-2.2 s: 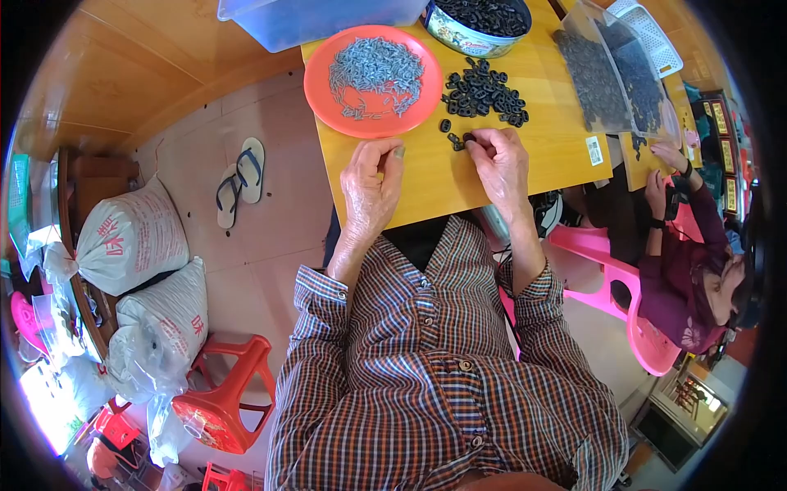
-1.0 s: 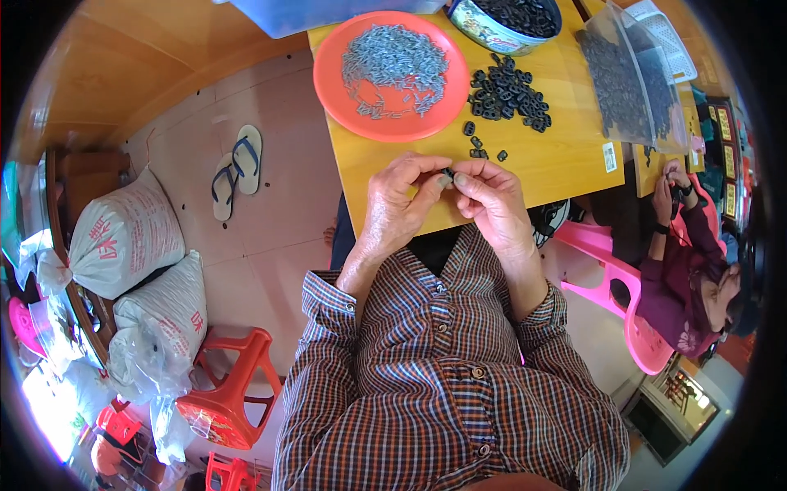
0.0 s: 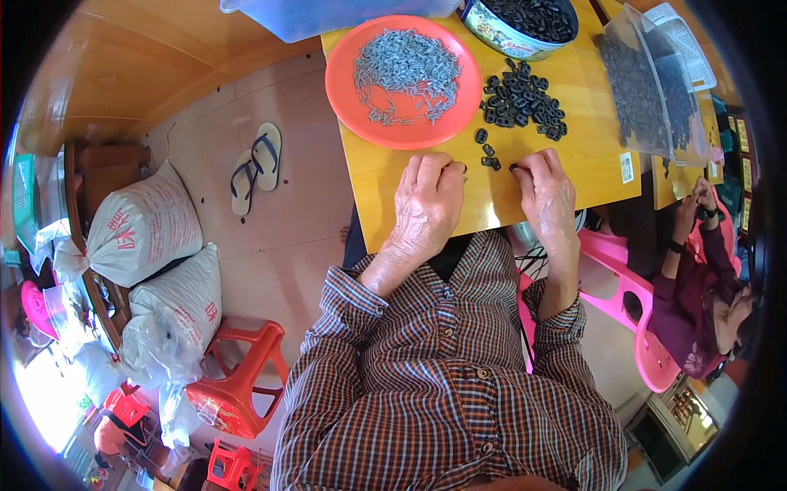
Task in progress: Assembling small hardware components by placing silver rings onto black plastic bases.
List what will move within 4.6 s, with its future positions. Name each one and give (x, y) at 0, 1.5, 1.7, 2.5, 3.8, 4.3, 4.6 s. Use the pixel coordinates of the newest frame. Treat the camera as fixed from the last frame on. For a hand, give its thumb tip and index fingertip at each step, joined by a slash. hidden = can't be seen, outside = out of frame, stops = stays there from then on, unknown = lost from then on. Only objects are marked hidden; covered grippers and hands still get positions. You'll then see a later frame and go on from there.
small black plastic insert: (514, 167) (488, 171) (489, 172) (495, 178) (471, 182) (471, 186) (470, 190)
left hand: (456, 180)/(458, 166) (427, 148)/(419, 126) (422, 146)/(418, 134) (450, 170)/(451, 161) (454, 182)/(455, 169) (453, 185)/(455, 174) (454, 189)/(457, 176)
right hand: (527, 170)/(526, 164) (491, 178)/(489, 169) (491, 180)/(489, 171) (503, 179)/(496, 186) (479, 185)/(475, 191) (477, 190)/(477, 192) (477, 194)/(478, 197)

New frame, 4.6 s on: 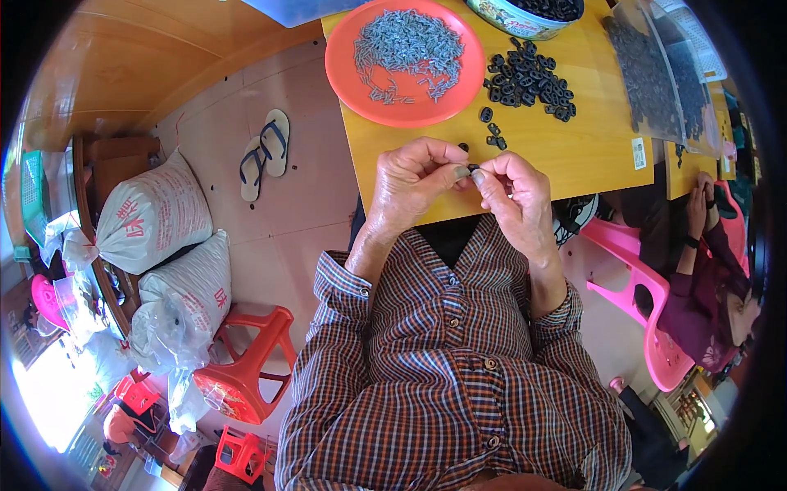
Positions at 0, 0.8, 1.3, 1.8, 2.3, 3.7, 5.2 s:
black oval plastic housing: (464, 147) (464, 147) (464, 147) (464, 147) (464, 147) (464, 147) (487, 160)
small black plastic insert: (473, 168) (477, 158) (476, 158) (474, 158) (473, 163) (472, 162) (516, 163)
tiny silver spring: hidden (472, 161) (470, 160) hidden hidden hidden (508, 159)
left hand: (459, 169)/(461, 156) (462, 160)/(467, 155) (458, 156)/(463, 156) (459, 158)/(463, 157) (461, 167)/(465, 164) (458, 156)/(461, 160) (471, 165)/(478, 148)
right hand: (481, 174)/(483, 177) (484, 164)/(482, 172) (482, 162)/(481, 170) (481, 165)/(478, 171) (479, 171)/(479, 173) (477, 170)/(478, 171) (524, 167)/(519, 176)

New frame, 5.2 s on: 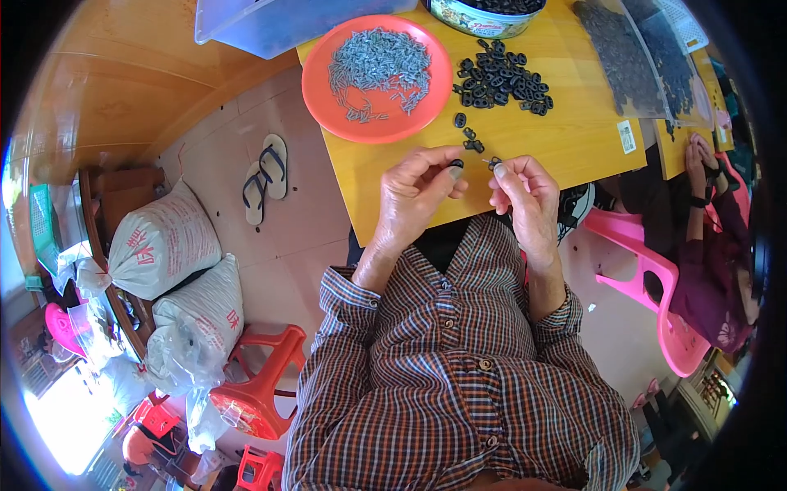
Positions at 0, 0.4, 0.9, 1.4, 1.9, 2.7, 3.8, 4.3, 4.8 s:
small black plastic insert: (494, 163) (484, 165) (471, 164) (472, 163) (472, 165) (467, 165) stops
tiny silver spring: (486, 161) (474, 164) (463, 162) (464, 163) (463, 163) (459, 165) hidden hidden hidden
right hand: (503, 166)/(500, 176) (490, 169)/(490, 180) (477, 169)/(480, 177) (479, 166)/(480, 175) (476, 169)/(481, 176) stops

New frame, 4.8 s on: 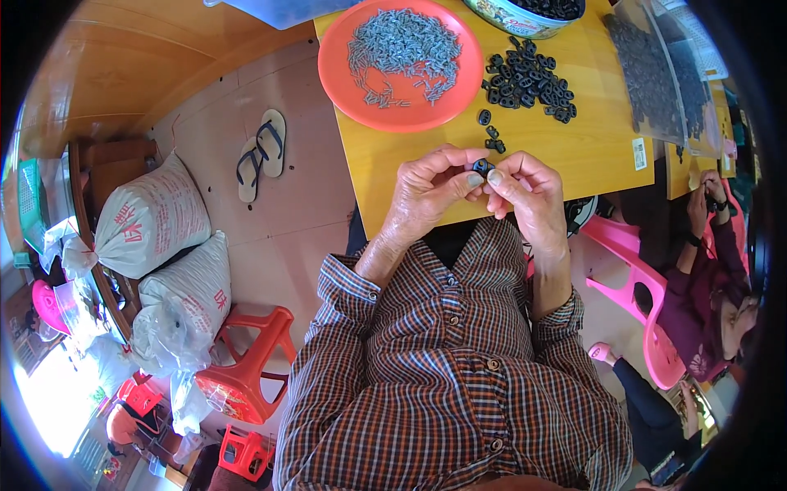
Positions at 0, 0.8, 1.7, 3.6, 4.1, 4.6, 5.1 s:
black oval plastic housing: (481, 167) (484, 178) (481, 182) (455, 170) stops
small black plastic insert: (499, 146) (499, 146) (499, 146) (499, 146) (501, 144) (517, 149) (499, 180)
left hand: (477, 179)/(485, 154) (478, 187)/(487, 167) (480, 195)/(483, 172) (416, 137)/(405, 116) (430, 133)/(418, 109) (474, 160)/(477, 140) (480, 185)/(489, 169)
right hand: (495, 173)/(495, 177) (496, 179)/(497, 183) (498, 184)/(492, 188) (502, 163)/(510, 154) (501, 150)/(508, 144) (522, 151)/(512, 154) (505, 169)/(499, 182)

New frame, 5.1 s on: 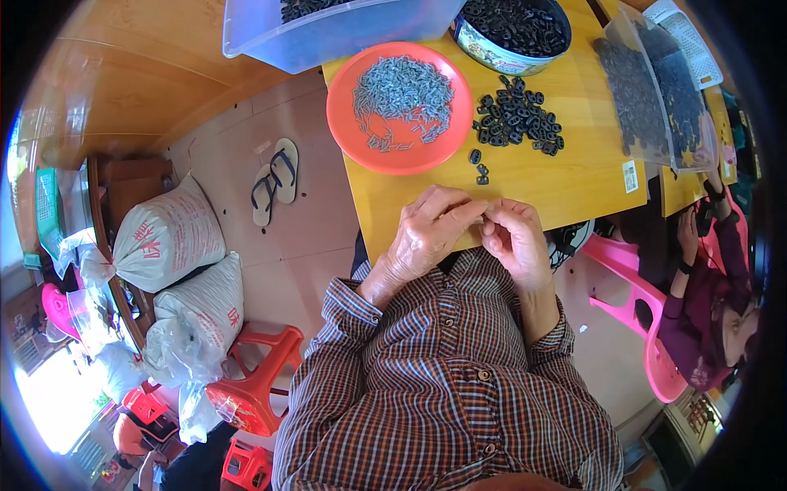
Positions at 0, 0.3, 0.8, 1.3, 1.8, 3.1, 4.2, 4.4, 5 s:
small black plastic insert: (484, 216) (479, 202) (475, 199) (474, 197) (471, 197) (483, 195) (460, 195) (460, 198) (465, 199)
left hand: (471, 219)/(478, 205) (468, 210)/(469, 198) (464, 203)/(461, 201) (433, 181)/(421, 159) (437, 177)/(413, 144) (437, 187)/(438, 176) (446, 197)/(445, 179) (446, 200)/(446, 184) (450, 199)/(453, 187)
right hand: (493, 203)/(487, 216) (488, 200)/(481, 219) (478, 207)/(473, 207) (480, 202)/(481, 207) (477, 202)/(477, 208) (487, 193)/(482, 201) (470, 197)/(465, 205) (470, 202)/(470, 207) (473, 205)/(474, 209)

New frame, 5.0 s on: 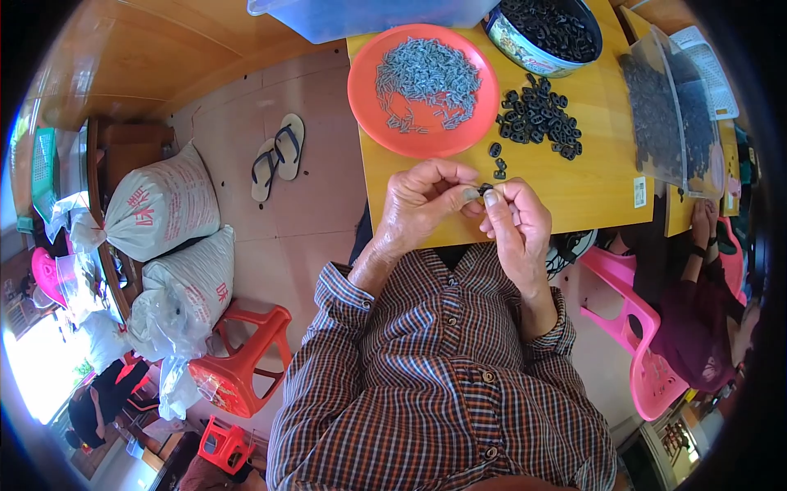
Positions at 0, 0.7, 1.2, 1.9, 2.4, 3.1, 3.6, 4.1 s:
small black plastic insert: (486, 189) (512, 179) (514, 183) (513, 184) (517, 182) (499, 177) stops
left hand: (468, 187)/(472, 176) (438, 180)/(442, 171) (472, 174)/(479, 163) (476, 171)/(481, 162) (481, 168)/(481, 162) (477, 172)/(478, 150) (477, 175)/(477, 155) (477, 176)/(479, 157)
right hand: (491, 196)/(491, 201) (517, 185)/(508, 190) (521, 189)/(513, 191) (518, 191)/(511, 192) (524, 188)/(516, 191) (507, 184)/(501, 186) stops

